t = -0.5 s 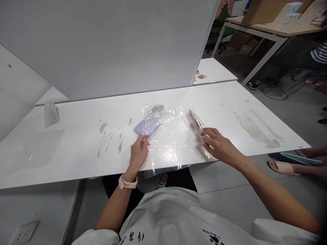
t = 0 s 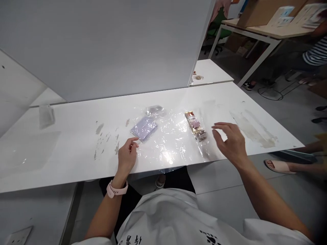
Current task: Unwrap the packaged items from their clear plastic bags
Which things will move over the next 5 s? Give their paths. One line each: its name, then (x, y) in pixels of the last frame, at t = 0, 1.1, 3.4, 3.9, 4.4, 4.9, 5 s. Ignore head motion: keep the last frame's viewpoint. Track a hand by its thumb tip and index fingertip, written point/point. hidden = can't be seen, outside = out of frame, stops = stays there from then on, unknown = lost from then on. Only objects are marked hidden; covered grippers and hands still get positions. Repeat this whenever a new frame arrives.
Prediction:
stack of purple sachets: (144, 128) (144, 128) (144, 128) (139, 135) (175, 121) (169, 124) (171, 124)
clear plastic wrapping sheet: (169, 140) (166, 138) (90, 120) (90, 123) (96, 112) stops
clear plastic wrapping sheet: (144, 128) (144, 128) (144, 128) (139, 135) (175, 121) (170, 123) (172, 123)
left hand: (135, 145)/(139, 140) (131, 146)/(135, 141) (71, 148)/(77, 136) (97, 128)/(92, 121) (166, 122)/(167, 117) (164, 131)/(162, 118) (165, 131)/(163, 118)
right hand: (214, 132)/(211, 129) (242, 136)/(242, 130) (180, 103)/(179, 97) (141, 144)/(136, 130) (180, 112)/(175, 115) (176, 121)/(179, 109) (180, 116)/(179, 113)

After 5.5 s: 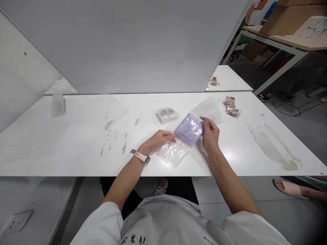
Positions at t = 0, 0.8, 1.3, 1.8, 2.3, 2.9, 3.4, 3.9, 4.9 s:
stack of purple sachets: (190, 129) (173, 129) (175, 130) (172, 133) (176, 134) (178, 141) (176, 143) (178, 144) (181, 134)
clear plastic wrapping sheet: (184, 138) (173, 144) (176, 142) (179, 145) (194, 140) (191, 142) (177, 152) (182, 148) (167, 144)
left hand: (176, 136)/(176, 141) (180, 139)/(179, 123) (175, 130)/(171, 123) (177, 134)/(184, 133) (173, 134)/(166, 123) (185, 142)/(178, 125) (174, 127)/(179, 128) (145, 128)/(147, 128) (140, 132)/(141, 133)
right hand: (205, 119)/(199, 119) (178, 133)/(173, 124) (186, 129)/(186, 132) (181, 137)/(182, 140) (215, 119)/(208, 129) (193, 128)/(187, 133) (186, 129)/(184, 142) unknown

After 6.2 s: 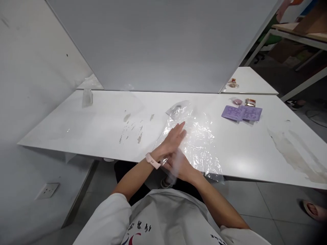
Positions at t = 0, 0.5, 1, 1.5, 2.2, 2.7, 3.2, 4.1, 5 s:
small pinkish wrapped snack: (176, 110) (176, 110) (176, 110) (176, 110) (171, 114) (183, 127) (177, 121) (170, 125) (170, 126)
clear plastic wrapping sheet: (192, 142) (185, 141) (180, 150) (96, 79) (93, 119) stops
smaller clear plastic wrapping sheet: (176, 110) (176, 110) (176, 110) (176, 110) (171, 114) (183, 130) (177, 124) (174, 125) (181, 126)
left hand: (185, 130)/(185, 122) (165, 135)/(156, 122) (171, 138)/(174, 133) (95, 111)/(95, 104) (125, 119)/(121, 111) (181, 124)/(181, 116) (176, 117)/(169, 110) (172, 121)/(172, 118) (169, 124)/(168, 119)
right hand: (162, 163)/(159, 157) (227, 149)/(221, 148) (193, 150)/(210, 132) (168, 148)/(160, 140) (172, 115)/(173, 112) (184, 125)/(179, 120) (178, 121)/(178, 115) (190, 115)/(186, 117) (203, 119)/(201, 124)

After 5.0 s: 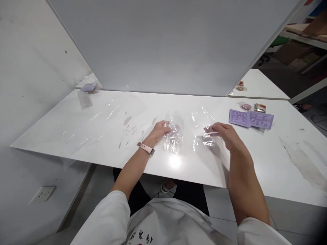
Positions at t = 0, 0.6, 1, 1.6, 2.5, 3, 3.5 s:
gold and pink snack packets: (255, 108) (255, 108) (255, 108) (255, 108) (265, 106) (264, 110) hidden
stack of purple sachets: (251, 120) (251, 120) (251, 120) (251, 120) (251, 120) (251, 112) (247, 94)
small pinkish wrapped snack: (174, 132) (183, 137) (179, 128) (214, 130) (268, 123) hidden hidden
smaller clear plastic wrapping sheet: (186, 133) (184, 132) (171, 128) (135, 122) (122, 114) stops
left hand: (173, 130)/(172, 124) (149, 123)/(146, 112) (170, 127)/(170, 119) (148, 121)/(148, 115) (194, 127)/(198, 127) (245, 124)/(239, 109) (247, 103)/(254, 98)
right hand: (211, 126)/(208, 131) (176, 143)/(177, 124) (175, 132)/(174, 124) (209, 134)/(207, 126) (253, 120)/(268, 113) (274, 109)/(277, 109) (267, 94)/(265, 94)

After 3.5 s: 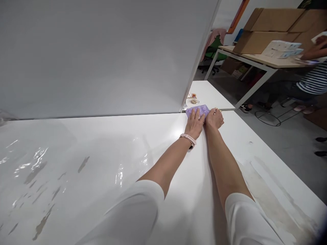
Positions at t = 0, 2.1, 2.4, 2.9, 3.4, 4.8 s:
smaller clear plastic wrapping sheet: (31, 160) (31, 160) (31, 160) (31, 160) (31, 160) (92, 208)
left hand: (199, 121)/(204, 114) (193, 108)/(191, 107) (193, 110)/(191, 108) (183, 154)/(180, 148) outside/(134, 214) outside
right hand: (215, 110)/(214, 109) (191, 89)/(185, 97) (202, 92)/(194, 97) (195, 126)/(193, 123) (121, 173)/(129, 154) outside

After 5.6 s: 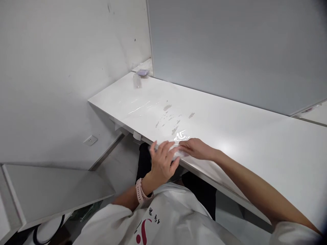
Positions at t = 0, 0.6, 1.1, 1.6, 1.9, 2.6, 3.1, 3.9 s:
clear plastic wrapping sheet: hidden hidden hidden hidden hidden hidden (149, 99) (172, 108)
clear plastic wrapping sheet: (130, 105) (130, 105) (140, 105) (145, 106) (155, 112) (152, 108) (149, 104) (172, 113)
smaller clear plastic wrapping sheet: (175, 143) (173, 139) (140, 106) (146, 106) (155, 113) (152, 109) (149, 105) (172, 115)
left hand: (176, 156)/(176, 147) (169, 136)/(169, 143) (136, 102)/(130, 98) (141, 112)/(136, 100) (137, 110)/(137, 108) unknown
right hand: (177, 147)/(184, 153) (176, 147)/(174, 137) (175, 114)/(172, 113) (174, 115)/(171, 115) (174, 115)/(171, 115) (173, 114)/(170, 115) (173, 113)/(171, 114) (178, 104)/(171, 106)

